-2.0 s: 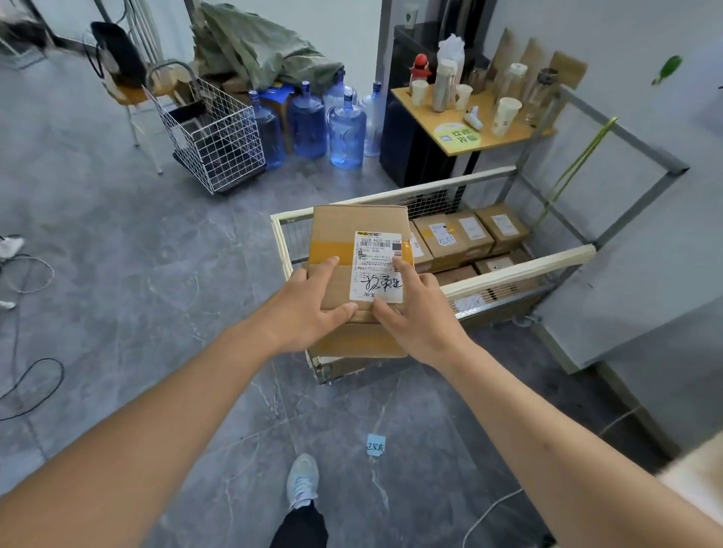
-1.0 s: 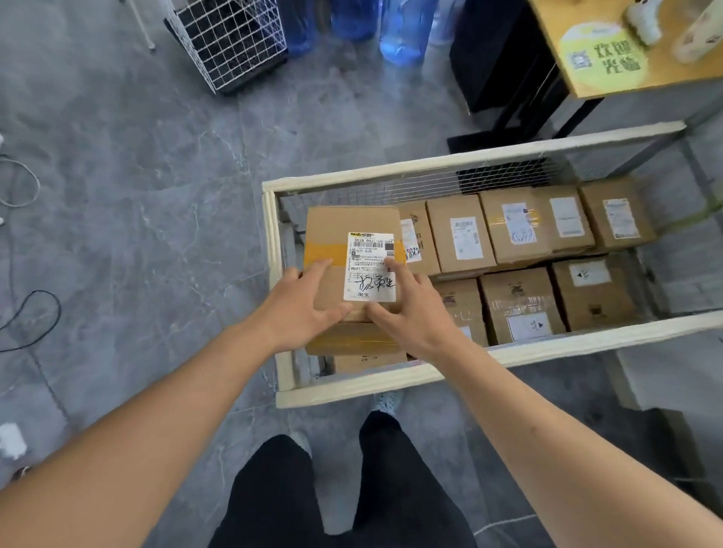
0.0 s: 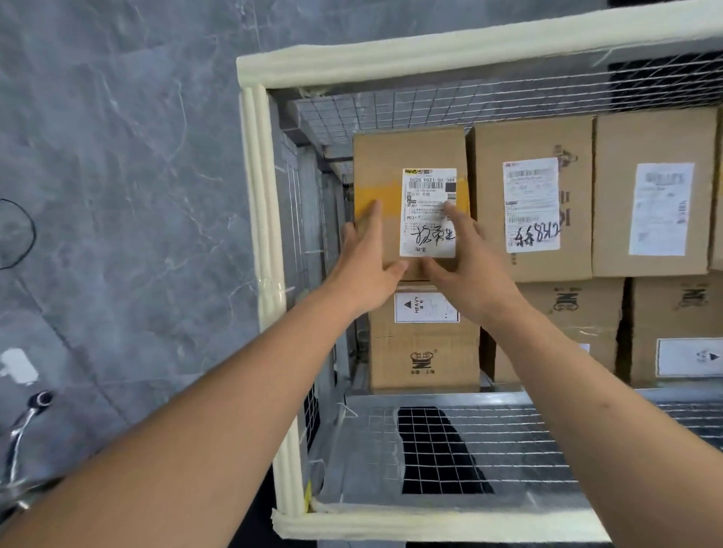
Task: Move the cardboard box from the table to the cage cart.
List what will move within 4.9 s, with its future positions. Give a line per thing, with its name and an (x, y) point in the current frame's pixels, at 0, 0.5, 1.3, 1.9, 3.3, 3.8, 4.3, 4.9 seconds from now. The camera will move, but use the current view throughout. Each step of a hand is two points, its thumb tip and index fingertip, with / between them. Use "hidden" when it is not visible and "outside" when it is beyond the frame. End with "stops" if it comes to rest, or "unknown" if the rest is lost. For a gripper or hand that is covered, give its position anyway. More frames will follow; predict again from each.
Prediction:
cardboard box with yellow tape: (411, 203) (414, 206) (424, 218) stops
left hand: (407, 262)/(376, 195) (389, 272)/(405, 199) (443, 295)/(444, 226) unknown
right hand: (428, 259)/(448, 203) (435, 274)/(431, 229) (477, 287)/(489, 230) unknown

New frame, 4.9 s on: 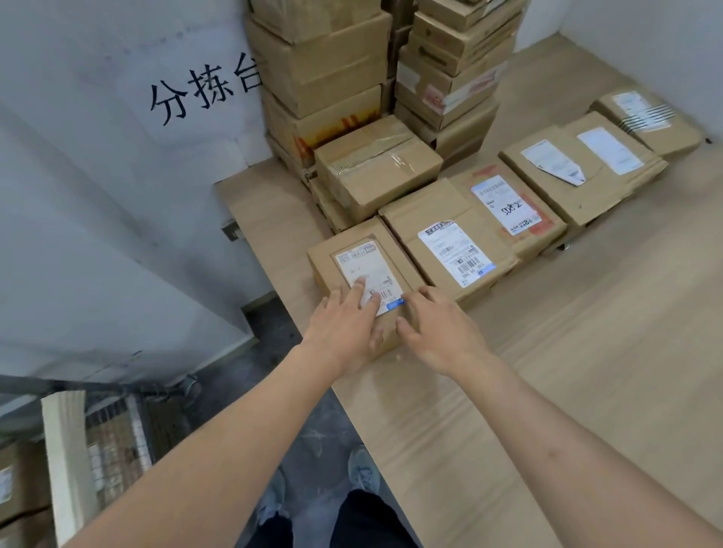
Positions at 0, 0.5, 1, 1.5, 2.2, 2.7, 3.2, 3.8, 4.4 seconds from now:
cardboard box with framed white and blue label: (367, 277) (353, 292) (308, 301) (180, 335) outside outside outside outside (44, 468)
left hand: (381, 322)/(375, 288) (342, 336)/(328, 292) (311, 360)/(281, 296) (198, 402)/(139, 343) outside outside outside outside (81, 464)/(31, 488)
right hand: (400, 316)/(406, 298) (357, 337)/(379, 290) (318, 349)/(336, 293) (198, 390)/(205, 317) outside outside outside outside (67, 442)/(25, 454)

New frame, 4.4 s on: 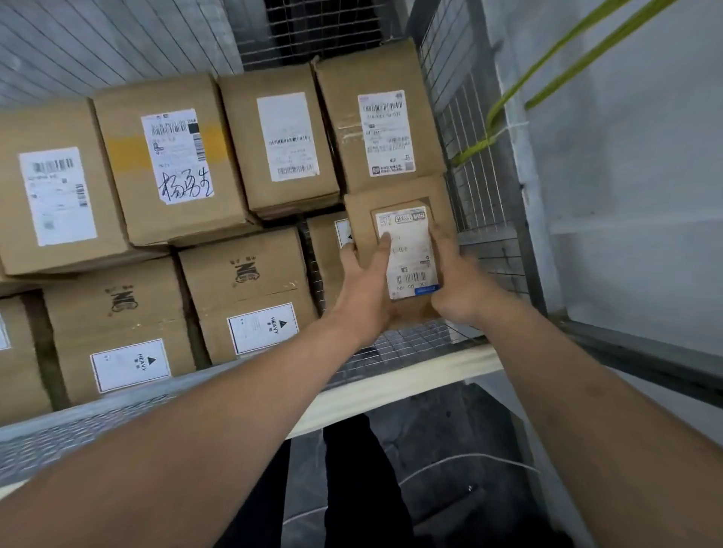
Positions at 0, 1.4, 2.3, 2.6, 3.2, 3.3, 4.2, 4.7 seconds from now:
left hand: (396, 310)/(383, 233) (386, 270)/(382, 236) unknown
right hand: (437, 302)/(435, 224) (413, 259)/(416, 224) unknown

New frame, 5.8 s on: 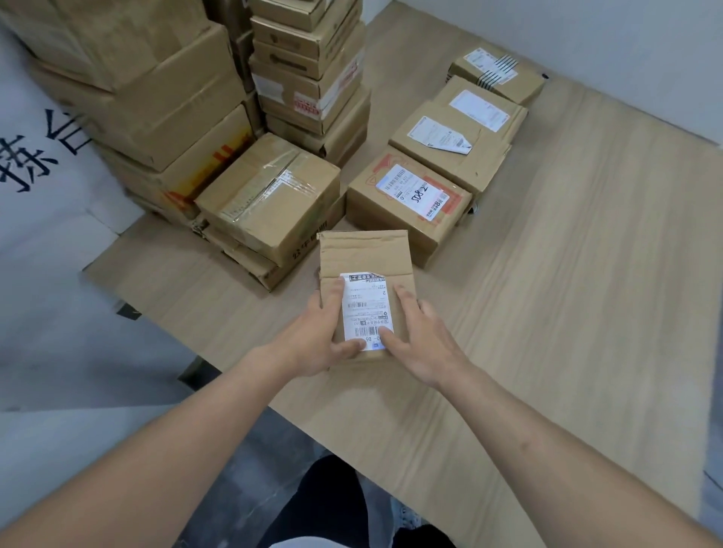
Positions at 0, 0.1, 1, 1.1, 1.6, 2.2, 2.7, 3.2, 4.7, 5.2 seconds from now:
creased cardboard box with torn label: (367, 296) (367, 294) (321, 437) (292, 473) outside outside outside outside outside outside
left hand: (364, 343)/(339, 274) (363, 343)/(339, 270) (362, 526)/(275, 436) outside/(241, 480) outside outside outside outside outside outside
right hand: (383, 326)/(397, 281) (381, 323)/(399, 280) (361, 486)/(348, 407) (335, 519)/(314, 440) outside outside outside outside outside outside

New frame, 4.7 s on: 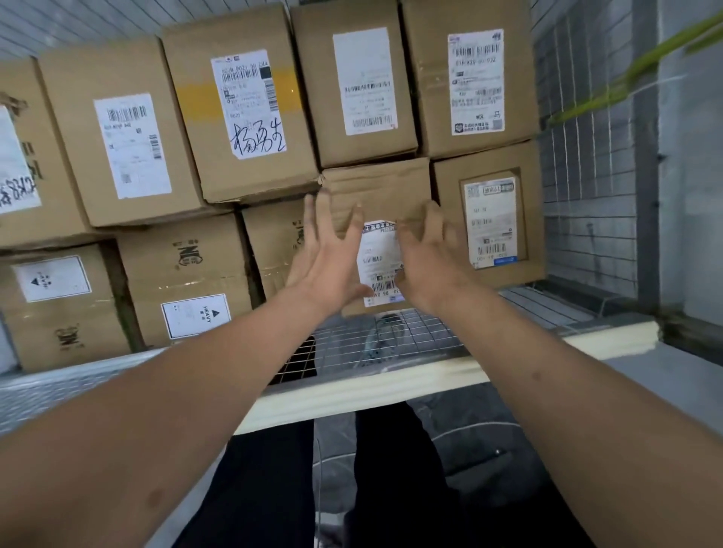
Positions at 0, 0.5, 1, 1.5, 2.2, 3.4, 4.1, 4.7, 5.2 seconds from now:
left hand: (374, 291)/(356, 198) (363, 264)/(364, 199) (339, 346)/(341, 194) unknown
right hand: (406, 279)/(403, 219) (396, 269)/(393, 224) (385, 326)/(411, 230) unknown

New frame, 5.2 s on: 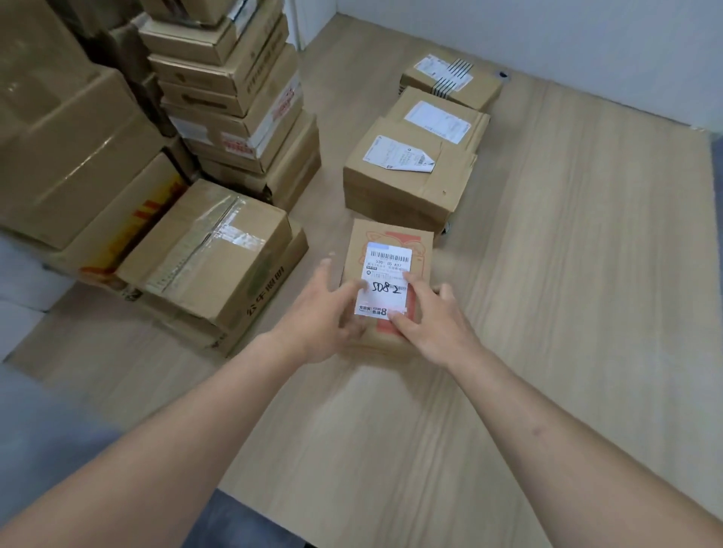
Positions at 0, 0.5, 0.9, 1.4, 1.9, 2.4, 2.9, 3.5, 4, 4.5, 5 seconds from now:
red-printed cardboard box marked 508-2: (386, 280) (386, 282) (403, 274) (366, 446) outside hidden hidden outside outside outside outside
left hand: (364, 323)/(367, 289) (378, 334)/(356, 264) (405, 351)/(357, 245) outside/(274, 395) outside unknown
right hand: (391, 311)/(407, 271) (388, 319)/(417, 269) (415, 327)/(450, 242) (412, 524)/(418, 338) outside unknown

